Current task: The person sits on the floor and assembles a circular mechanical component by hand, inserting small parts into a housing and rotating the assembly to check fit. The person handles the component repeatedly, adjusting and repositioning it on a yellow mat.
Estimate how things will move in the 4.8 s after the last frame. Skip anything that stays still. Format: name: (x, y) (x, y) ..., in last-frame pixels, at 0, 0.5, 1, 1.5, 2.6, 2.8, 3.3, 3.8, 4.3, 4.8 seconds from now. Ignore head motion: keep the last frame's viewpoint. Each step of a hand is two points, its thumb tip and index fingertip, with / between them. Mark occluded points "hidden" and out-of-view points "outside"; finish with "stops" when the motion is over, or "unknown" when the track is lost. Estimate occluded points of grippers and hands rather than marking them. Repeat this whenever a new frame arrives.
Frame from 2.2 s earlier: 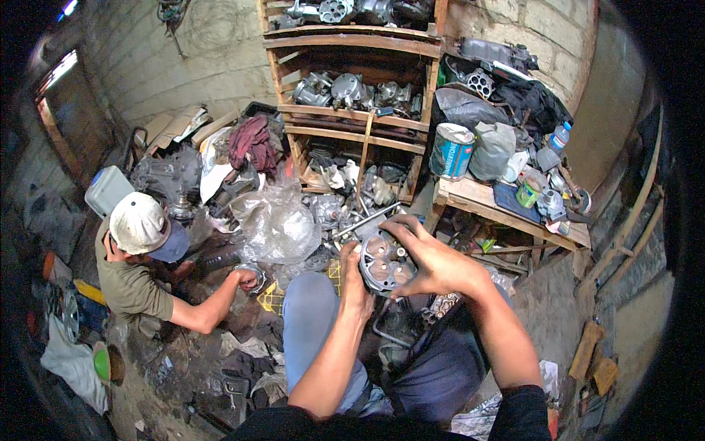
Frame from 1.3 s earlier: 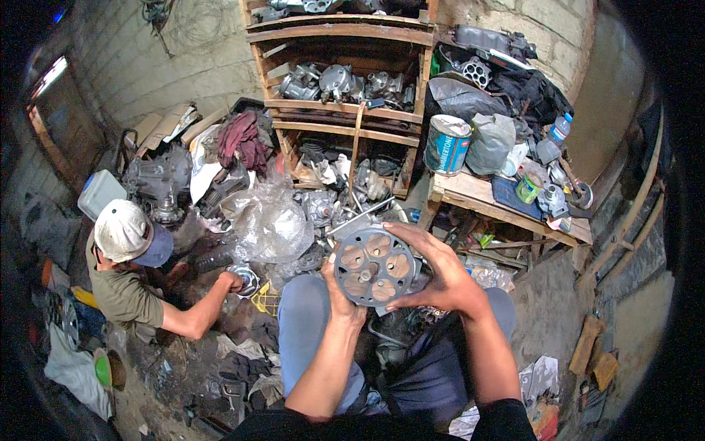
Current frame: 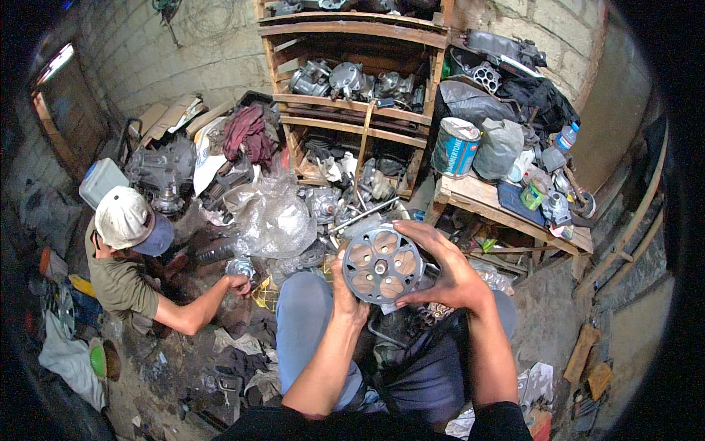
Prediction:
round metal compressor housing with valve plate and shaft: (381, 266) (389, 265) (385, 265) (385, 259) (381, 255) (388, 256) (392, 270) (385, 289) (379, 277) (373, 268)
left hand: (335, 253)/(361, 243) (344, 252)/(369, 240) (347, 252)/(370, 241) (346, 250)/(365, 238) (357, 254)/(364, 239) (368, 247)/(375, 242) (392, 277)/(380, 236) (395, 318)/(383, 273) (370, 276)/(356, 239) (359, 261)/(352, 231)
right hand: (405, 304)/(400, 228) (410, 302)/(408, 226) (407, 298)/(409, 227) (402, 259)/(398, 224) (397, 233)/(382, 237) (408, 233)/(397, 232) (405, 261)/(403, 236) (459, 272)/(400, 252) (412, 256)/(399, 231) (392, 276)/(400, 226)

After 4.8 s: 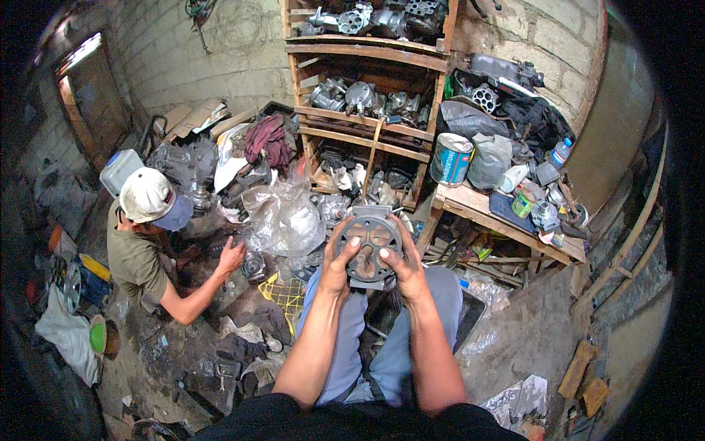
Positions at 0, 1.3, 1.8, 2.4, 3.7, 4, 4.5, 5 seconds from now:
round metal compressor housing with valve plate and shaft: (369, 249) (378, 273) (383, 334) (359, 325) (341, 316) (339, 320) stops
left hand: (358, 241)/(355, 220) (366, 263)/(356, 244) (372, 322)/(371, 317) (350, 311)/(346, 310) (332, 295)/(325, 306) (329, 299)/(324, 310) (333, 298)/(327, 304) (332, 264)/(332, 267)
right hand: (383, 252)/(394, 216) (393, 269)/(393, 244) (390, 314)/(390, 313) (354, 304)/(362, 306) (352, 293)/(353, 304) (351, 293)/(353, 305) (350, 296)/(355, 304) (349, 295)/(360, 288)

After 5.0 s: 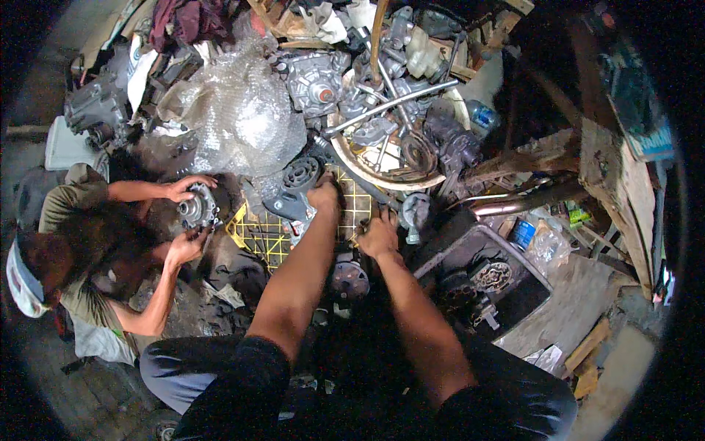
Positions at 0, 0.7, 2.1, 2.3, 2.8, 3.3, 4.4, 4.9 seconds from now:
round metal compressor housing with valve plate and shaft: (349, 278) (349, 278) (350, 262) stops
left hand: (330, 173)/(331, 176) (327, 173)/(323, 177) (329, 266)/(328, 266) (330, 266)/(328, 266) (330, 270)/(322, 266) (328, 274)/(325, 272) (337, 267)/(325, 270) (338, 260)/(325, 263)
right hand: (359, 229)/(377, 212) (357, 230)/(374, 219) (363, 266)/(367, 254) (367, 268)/(369, 256) (371, 271)/(376, 264) (369, 275)/(373, 268) (355, 284)/(363, 261) (350, 288)/(360, 259)

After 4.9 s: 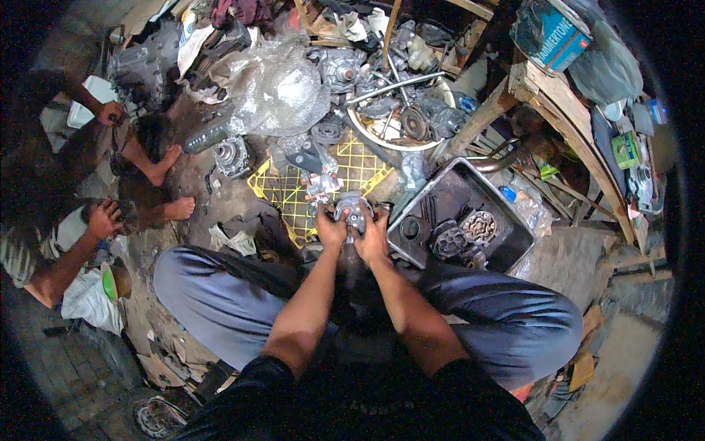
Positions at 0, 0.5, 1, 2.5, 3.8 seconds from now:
left hand: (346, 209)/(334, 212) (343, 193)/(341, 202) (339, 195)/(337, 204) (343, 194)/(342, 203) (345, 222)/(337, 228)
right hand: (356, 231)/(366, 202) (372, 195)/(373, 187) (366, 193)/(372, 195) (363, 195)/(374, 198) (364, 233)/(360, 198)

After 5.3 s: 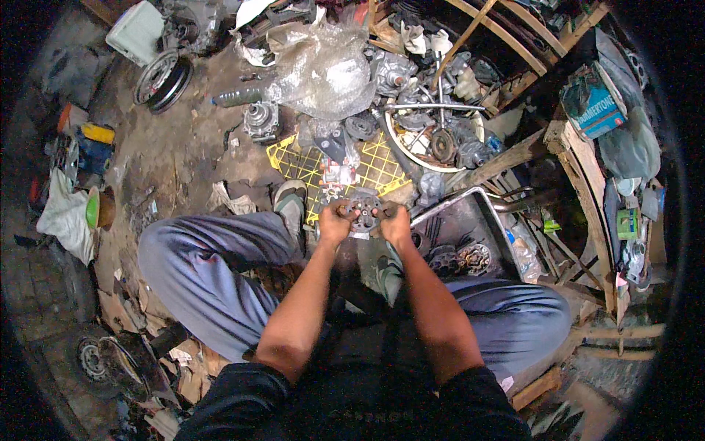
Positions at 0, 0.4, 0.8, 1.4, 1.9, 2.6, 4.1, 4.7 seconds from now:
left hand: (359, 212)/(351, 206) (353, 215)/(342, 209) (355, 214)/(342, 205) (350, 214)/(340, 208) (350, 216)/(340, 211) (349, 215)/(338, 212) (350, 209)/(342, 205) (339, 186)/(340, 189)
right hand: (374, 211)/(381, 208) (367, 221)/(378, 203) (372, 224)/(386, 208) (373, 224)/(383, 209) (365, 233)/(377, 204) (362, 234)/(373, 205) (372, 206)/(373, 205) (386, 178)/(386, 177)

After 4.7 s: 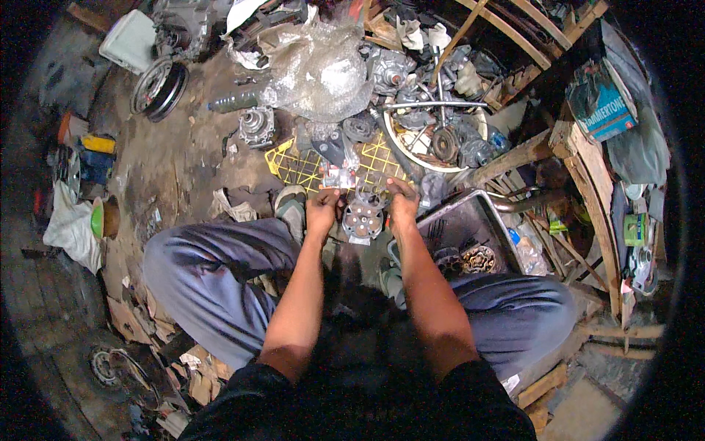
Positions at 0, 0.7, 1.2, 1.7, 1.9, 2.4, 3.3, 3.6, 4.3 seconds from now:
round cast metal end cover with ribbed chambers: (358, 128) (361, 130) (365, 137) (359, 118) (355, 105) (326, 93) (335, 100) (333, 104) (344, 95)
left hand: (340, 192)/(342, 194) (356, 130)/(346, 130) (349, 141)/(348, 131) (328, 120)/(330, 102) (317, 104)/(321, 78) (285, 90)/(294, 61) (308, 102)/(319, 80) stops
right hand: (388, 182)/(389, 180) (397, 155)/(401, 151) (383, 140)/(386, 137) (389, 113)/(394, 103) (395, 99)/(402, 88) (381, 78)/(378, 67) (352, 147)/(357, 63) (358, 161)/(352, 72) (352, 134)/(393, 60)

